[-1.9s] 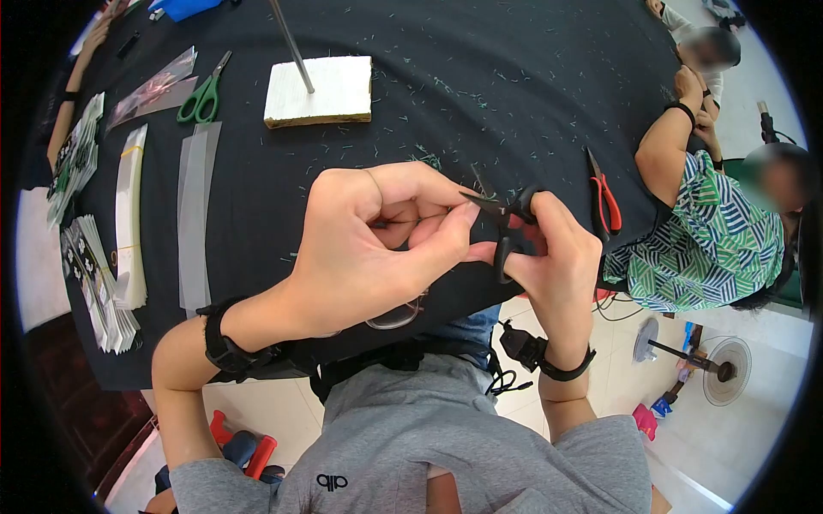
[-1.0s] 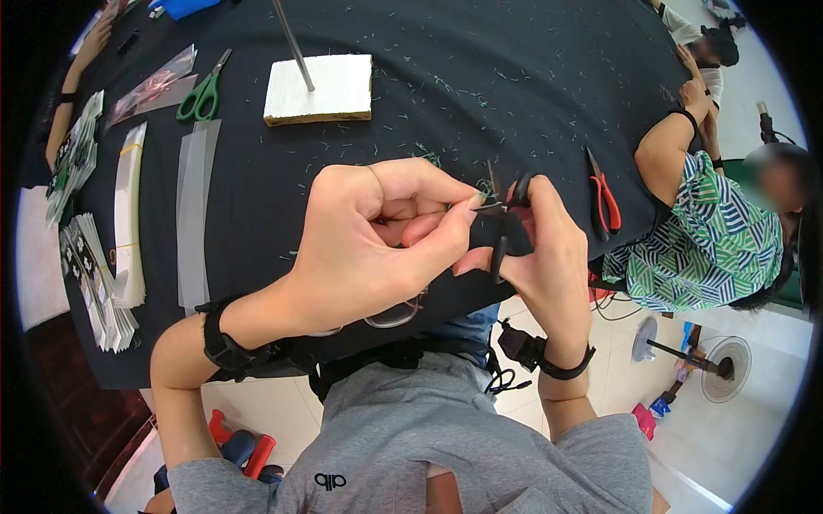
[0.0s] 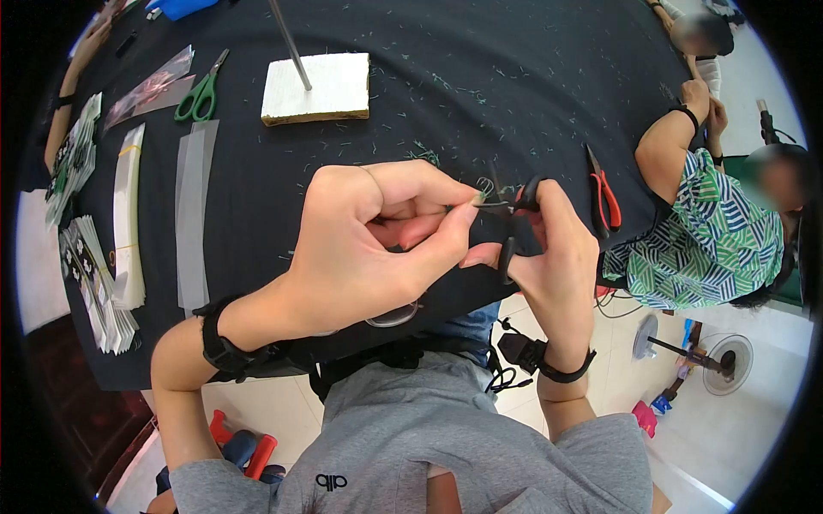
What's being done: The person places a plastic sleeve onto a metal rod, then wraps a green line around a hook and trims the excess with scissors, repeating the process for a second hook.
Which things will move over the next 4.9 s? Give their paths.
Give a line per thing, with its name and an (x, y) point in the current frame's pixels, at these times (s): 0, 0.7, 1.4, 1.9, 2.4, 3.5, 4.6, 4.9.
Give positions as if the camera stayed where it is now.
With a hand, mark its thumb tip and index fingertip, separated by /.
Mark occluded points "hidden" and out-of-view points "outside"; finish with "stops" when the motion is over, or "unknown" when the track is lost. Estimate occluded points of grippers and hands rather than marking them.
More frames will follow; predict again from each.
black scissors: (508, 208) (564, 215) (589, 231) (599, 254) (520, 235) (555, 229) (566, 207) (551, 187)
bunch of hooks with green line: (481, 193) (487, 193) (497, 251) (488, 223) (495, 218) (496, 212) (507, 212) (514, 217)
left hand: (459, 215)/(470, 204) (458, 214)/(469, 204) (483, 262)/(480, 263) (475, 236)/(478, 235) (472, 236)/(480, 228) (470, 233)/(479, 223) (477, 235)/(488, 224) (476, 233)/(484, 228)
right hand: (459, 256)/(530, 213) (507, 229)/(567, 233) (498, 257)/(503, 239) (511, 238)/(519, 222) (463, 276)/(533, 235) (501, 250)/(562, 246) (551, 212)/(582, 228) (560, 208)/(576, 198)

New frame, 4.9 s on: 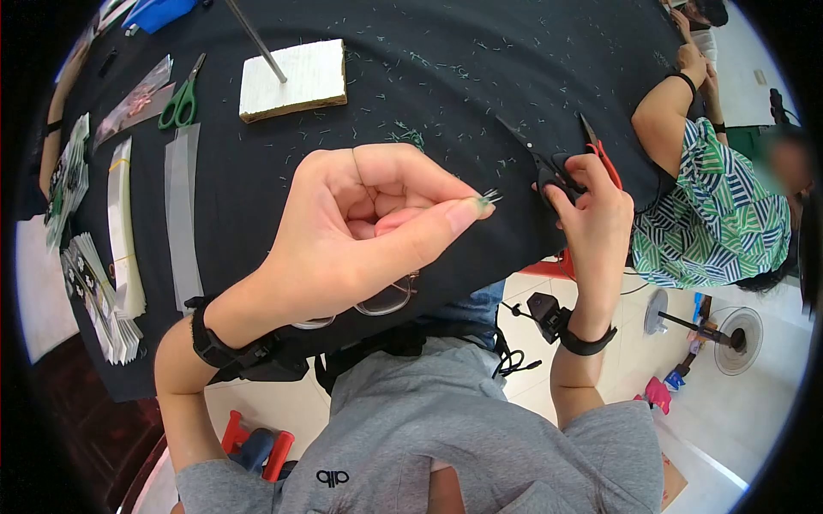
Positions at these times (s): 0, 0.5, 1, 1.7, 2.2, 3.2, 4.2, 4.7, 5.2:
black scissors: (541, 162) (533, 158) (525, 171) stops
bunch of hooks with green line: (487, 199) (495, 199) (498, 210) (502, 224) (497, 227) hidden hidden hidden outside
left hand: (446, 219)/(455, 212) (458, 220)/(468, 212) (456, 234)/(478, 218) (461, 246)/(483, 230) (466, 243)/(475, 233) unknown
right hand: (553, 184)/(569, 172) (556, 183)/(565, 163) (497, 230)/(511, 205) (515, 213)/(518, 187) (493, 233)/(505, 212) unknown

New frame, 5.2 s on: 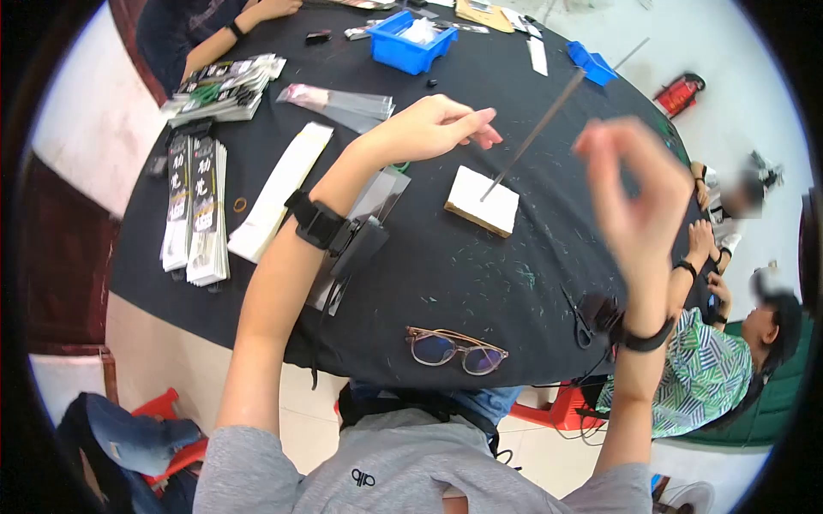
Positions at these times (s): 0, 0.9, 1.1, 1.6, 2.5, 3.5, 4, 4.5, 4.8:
clear plastic sleeve: (375, 206) (375, 206) (383, 218) (568, 181) (645, 60) (559, 87) (559, 95) (533, 107) (542, 119)
left hand: (493, 118)/(492, 141) (494, 117)/(487, 142) (496, 119)/(490, 143) (496, 119)/(492, 144) (505, 126)/(496, 152) (477, 114)/(491, 133) (479, 130)/(492, 142) (464, 107)/(475, 114) (564, 80)/(564, 69)
right hand: (582, 139)/(588, 144) (376, 198)/(382, 183) (400, 191)/(399, 166) (592, 180)/(581, 158) (634, 54)/(615, 46) (525, 143)/(521, 141) (521, 147)/(515, 147) (501, 169)/(497, 169) (496, 174)/(491, 173)

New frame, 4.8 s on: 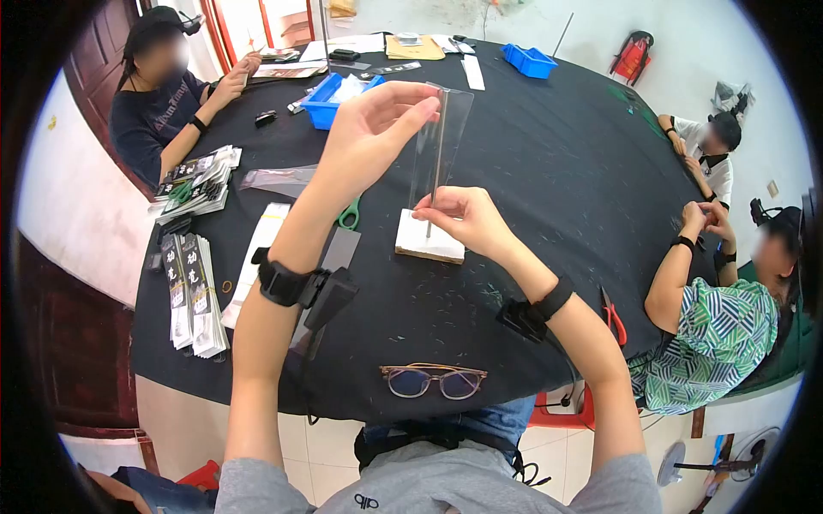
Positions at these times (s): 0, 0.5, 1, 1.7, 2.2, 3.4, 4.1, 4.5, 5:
clear plastic sleeve: (438, 148) (442, 144) (369, 160) (315, 175) (305, 179) stops
bunch of hooks with green line: hidden hidden hidden hidden hidden hidden (560, 168) (555, 228) (567, 290)
left hand: (430, 107)/(436, 94) (442, 102)/(441, 95) outside (310, 170)/(308, 165) (346, 89)/(350, 81) (271, 108)/(268, 80) (287, 102)/(300, 82) (499, 171)/(528, 171) (553, 290)/(548, 291)
right hand: (422, 212)/(421, 212) (420, 217)/(420, 202) (450, 232)/(448, 189) (532, 271)/(524, 258) (554, 274)/(549, 267) (561, 171)/(566, 175) (557, 163)/(559, 165) (566, 207)/(558, 212) (571, 287)/(562, 286)

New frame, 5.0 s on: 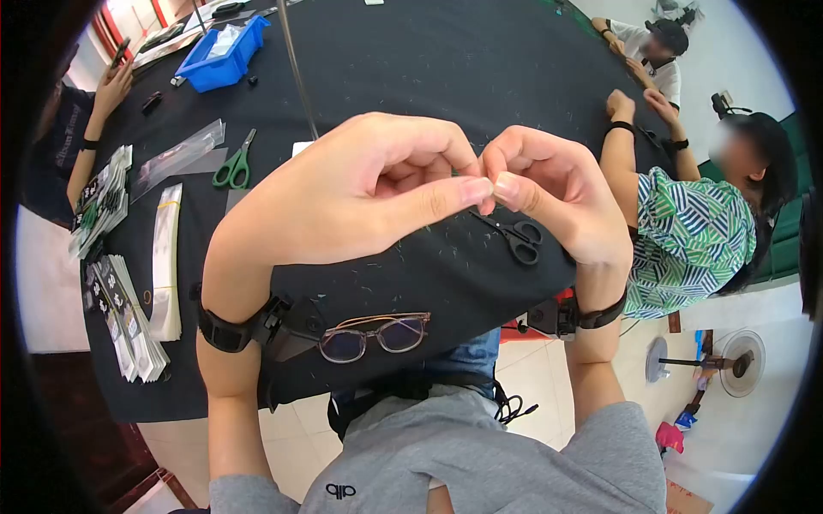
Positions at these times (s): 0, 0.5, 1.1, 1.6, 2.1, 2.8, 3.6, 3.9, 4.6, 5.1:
bunch of hooks with green line: (492, 190) (473, 198) (472, 195) (469, 202) (473, 204) (471, 203) (473, 206) (475, 208) (510, 191) (553, 143)
left hand: (470, 193)/(466, 195) (465, 170)/(462, 182) (467, 162)/(458, 175) (466, 170)/(456, 180) (468, 171)/(458, 180) (468, 171)/(463, 180) (470, 173)/(462, 183) (427, 185)/(426, 188) (486, 174)/(482, 172) (461, 234)/(455, 247)
right hand: (497, 183)/(484, 186) (503, 165)/(466, 159) (465, 219)/(482, 198) (455, 224)/(472, 206) (462, 226)/(473, 208) (456, 225)/(473, 199) (462, 231)/(471, 213) (473, 235)/(481, 218) (527, 216)/(538, 198) (573, 151)/(583, 144)

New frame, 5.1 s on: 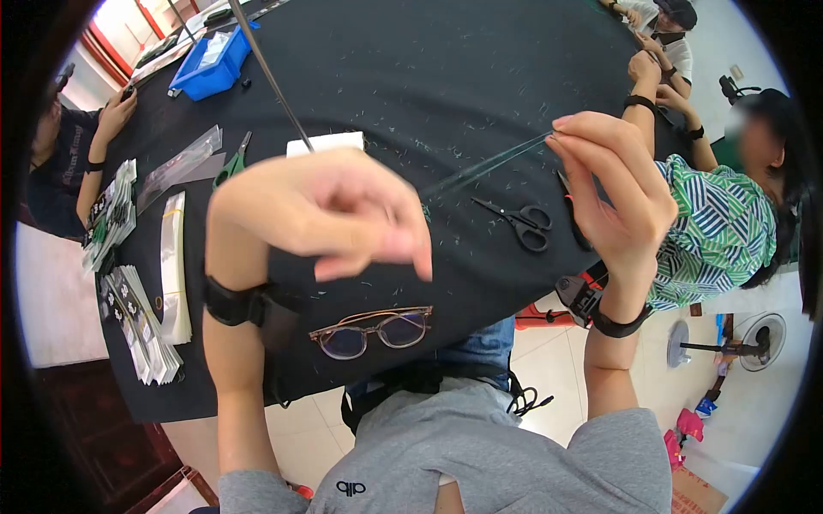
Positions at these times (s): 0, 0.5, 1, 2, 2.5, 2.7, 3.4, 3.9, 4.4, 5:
red-handled pliers: (568, 197) (568, 197) (568, 197) (568, 197) (569, 202) (569, 204) (569, 209) (523, 252) (447, 276) (445, 277)
bunch of hooks with green line: (527, 146) (421, 229) (467, 225) (489, 189) (503, 204) (501, 206) (415, 274) (392, 272) (401, 271) (400, 269)
left hand: (407, 268)/(413, 273) (432, 159)/(458, 91) (440, 231)/(439, 223) (448, 211)/(456, 201) (451, 221)/(474, 206) (451, 222)/(475, 206) (395, 294)/(400, 284) (380, 287)/(385, 283) stops
right hand: (562, 149)/(570, 143) (451, 267)/(448, 239) (490, 257)/(493, 233) (518, 217)/(546, 192) (493, 222)/(518, 198) (485, 218)/(515, 205) (563, 224)/(579, 222) (498, 281)/(506, 268) (439, 316)/(452, 299) (440, 309)/(453, 296)

